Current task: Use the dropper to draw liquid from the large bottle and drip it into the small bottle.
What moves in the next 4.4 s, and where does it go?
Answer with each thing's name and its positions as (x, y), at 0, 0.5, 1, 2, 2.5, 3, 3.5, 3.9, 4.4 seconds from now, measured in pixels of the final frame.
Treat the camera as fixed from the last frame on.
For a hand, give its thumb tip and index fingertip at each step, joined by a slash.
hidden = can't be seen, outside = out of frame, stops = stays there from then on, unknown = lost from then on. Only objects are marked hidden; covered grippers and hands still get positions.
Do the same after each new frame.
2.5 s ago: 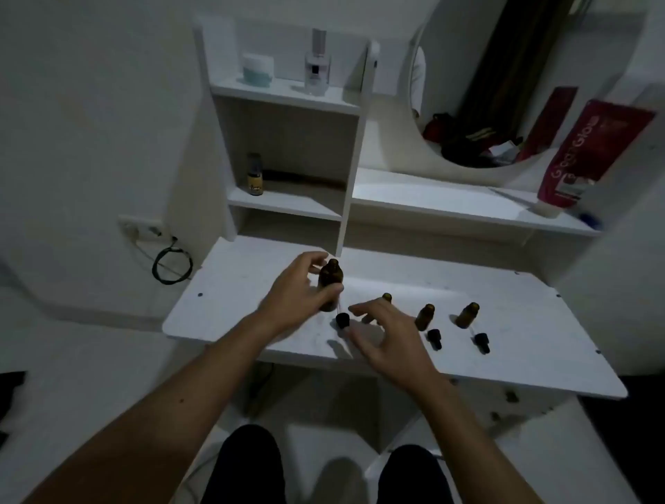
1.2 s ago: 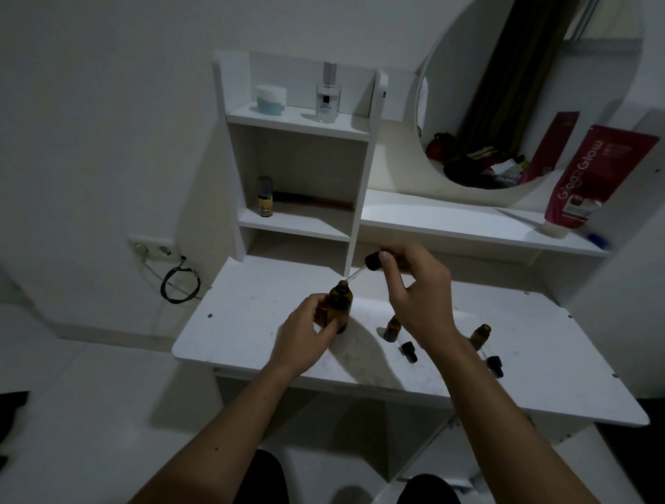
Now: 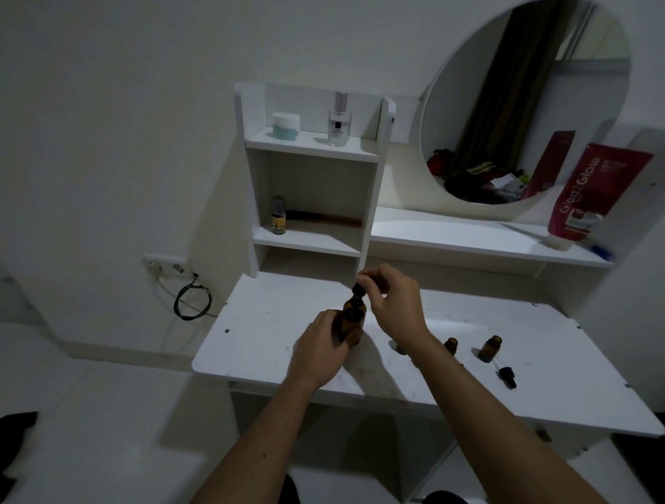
long glass dropper with black cap: (359, 289) (426, 282) (439, 298) (423, 309) (416, 315) (426, 295) (391, 260) (365, 278) (356, 297)
left hand: (360, 330)/(347, 319) (385, 359)/(366, 335) (412, 343)/(398, 319) (409, 344)/(404, 331) (409, 345)/(404, 330) (411, 346)/(399, 328) (357, 326)/(338, 327) (361, 331)/(346, 313) (360, 329)/(346, 311)
right hand: (363, 278)/(361, 278) (437, 268)/(434, 264) (449, 287)/(446, 283) (430, 299)/(429, 294) (421, 306)/(420, 302) (434, 284)/(430, 281) (403, 250)/(401, 243) (371, 267)/(369, 260) (357, 285)/(357, 290)

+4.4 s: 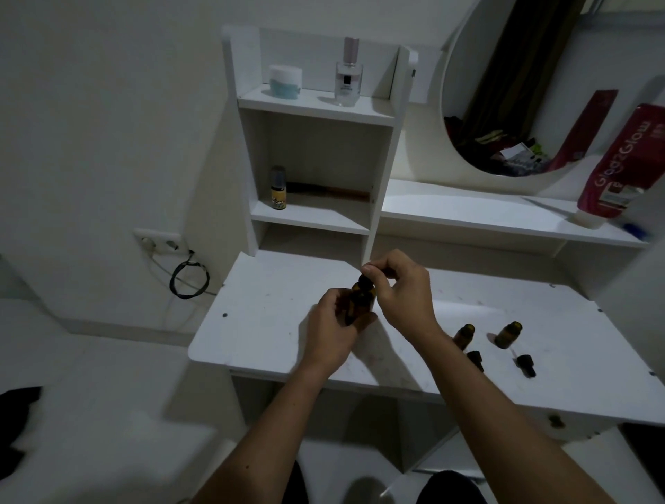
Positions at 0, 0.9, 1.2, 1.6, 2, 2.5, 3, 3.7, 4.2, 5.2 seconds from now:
long glass dropper with black cap: (366, 281) (449, 254) (469, 283) (451, 296) (437, 303) (435, 299) (461, 278) (404, 242) (392, 236) (388, 242)
left hand: (370, 315)/(354, 295) (374, 327)/(336, 303) (412, 347)/(400, 327) (426, 336)/(414, 309) (421, 331)/(416, 314) (423, 331)/(417, 314) (411, 332)/(398, 311) (377, 318)/(350, 291) (370, 315)/(351, 294) (370, 314)/(351, 294)
right hand: (367, 268)/(368, 273) (459, 244)/(463, 239) (478, 273)/(481, 271) (456, 286)/(460, 283) (443, 292)/(440, 292) (442, 289)/(438, 288) (472, 271)/(470, 262) (416, 233)/(413, 224) (402, 225)/(400, 217) (398, 231)/(397, 222)

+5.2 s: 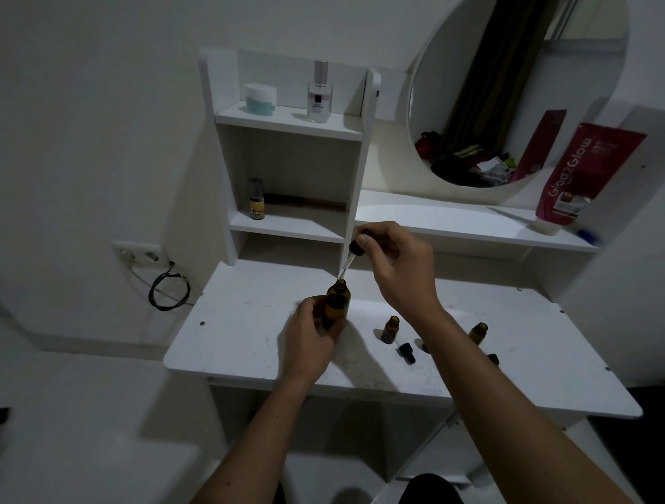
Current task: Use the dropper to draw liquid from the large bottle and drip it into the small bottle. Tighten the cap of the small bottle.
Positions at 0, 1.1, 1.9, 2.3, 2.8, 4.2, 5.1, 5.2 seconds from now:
long glass dropper with black cap: (356, 248) (342, 282) (426, 288) (410, 297) (405, 299) (366, 245) (342, 281) (342, 281)
left hand: (345, 319)/(327, 300) (344, 319)/(328, 301) (400, 344)/(384, 318) (392, 333)/(387, 316) (392, 332)/(387, 317) (345, 323)/(320, 296) (341, 325)/(323, 304) (341, 325)/(316, 301)
right hand: (366, 237)/(365, 230) (343, 273)/(344, 276) (436, 281)/(433, 272) (417, 289)/(415, 283) (413, 290)/(410, 287) (376, 234)/(372, 227) (375, 276)/(377, 263) (398, 296)/(398, 285)

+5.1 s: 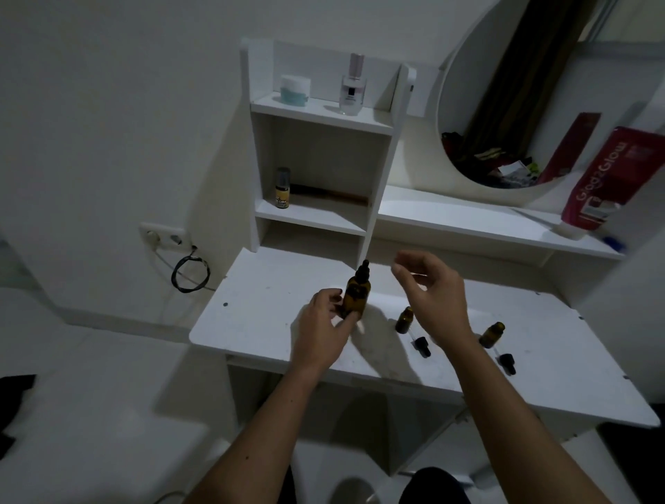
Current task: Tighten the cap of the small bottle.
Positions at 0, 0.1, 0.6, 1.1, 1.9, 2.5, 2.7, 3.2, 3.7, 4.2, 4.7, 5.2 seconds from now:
small black dropper cap: (421, 346) (421, 346) (422, 345) (436, 343) (426, 306) (420, 299) (412, 307) stops
left hand: (358, 315)/(342, 293) (358, 314)/(335, 290) (376, 337)/(368, 316) (409, 329)/(398, 301) (409, 322)/(405, 310) stops
right hand: (396, 268)/(399, 255) (417, 288)/(418, 278) (416, 353)/(426, 342) (444, 353)/(448, 348) (436, 307)/(433, 293) (429, 298)/(422, 286) (417, 304)/(409, 294) (407, 302)/(412, 295) (409, 307)/(408, 294) (406, 304)/(412, 298) (408, 310)/(407, 299) (407, 310)/(410, 302)

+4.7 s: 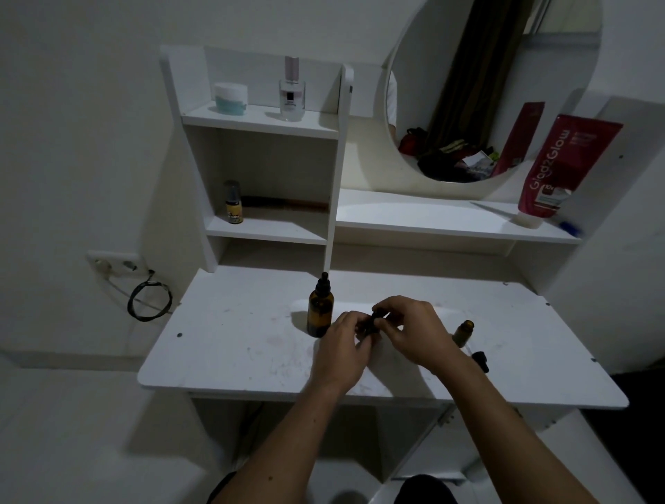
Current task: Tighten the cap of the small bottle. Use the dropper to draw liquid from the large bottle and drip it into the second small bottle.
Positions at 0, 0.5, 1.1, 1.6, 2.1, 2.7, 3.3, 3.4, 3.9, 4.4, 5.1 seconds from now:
long glass dropper with black cap: (323, 285) (323, 285) (323, 285) (322, 286) (322, 290) (345, 227) (450, 278) (446, 284) (429, 285) (434, 291) (460, 297)
left hand: (374, 331)/(372, 320) (373, 330)/(372, 319) (377, 336)/(373, 318) (328, 322)/(306, 305) (325, 325)/(309, 304) (329, 322)/(311, 305) (371, 359)/(354, 337) (381, 355)/(371, 336) (387, 331)/(373, 311) (376, 330)/(367, 313) (424, 345)/(410, 322)
right hand: (376, 319)/(374, 307) (375, 319)/(377, 310) (374, 318)/(378, 310) (327, 279)/(332, 265) (321, 275)/(327, 284) (352, 211)/(351, 209) (464, 268)/(461, 263) (460, 275)/(458, 271) (443, 277)/(439, 272) (448, 284)/(445, 279) (473, 291)/(472, 284)

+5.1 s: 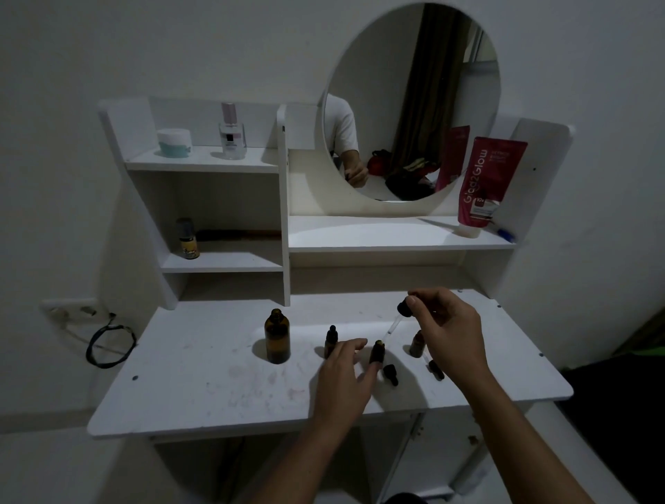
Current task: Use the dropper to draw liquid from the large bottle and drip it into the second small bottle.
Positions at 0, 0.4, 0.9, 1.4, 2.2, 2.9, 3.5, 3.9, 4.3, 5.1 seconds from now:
long glass dropper with black cap: (404, 310) (400, 309) (384, 327) (383, 327) (303, 274) (293, 279) (300, 279) (294, 279) (282, 307) (302, 270)
small amber glass bottle: (377, 354) (374, 352) (374, 352) (373, 352) (361, 358) stops
left hand: (380, 359)/(366, 338) (382, 358)/(375, 342) (381, 359)/(375, 343) (377, 359)/(370, 340) (289, 361)/(256, 334) (288, 348)/(273, 330) (288, 348)/(274, 331) (289, 347)/(272, 330) (288, 347)/(273, 331) (290, 352)/(265, 328)
right hand: (413, 303)/(411, 296) (408, 302)/(405, 296) (389, 318)/(385, 318) (388, 320)/(382, 318) (310, 268)/(306, 259) (295, 273)/(292, 263) (303, 273)/(299, 262) (298, 272)/(292, 263) (276, 299)/(273, 299) (306, 260)/(305, 250)

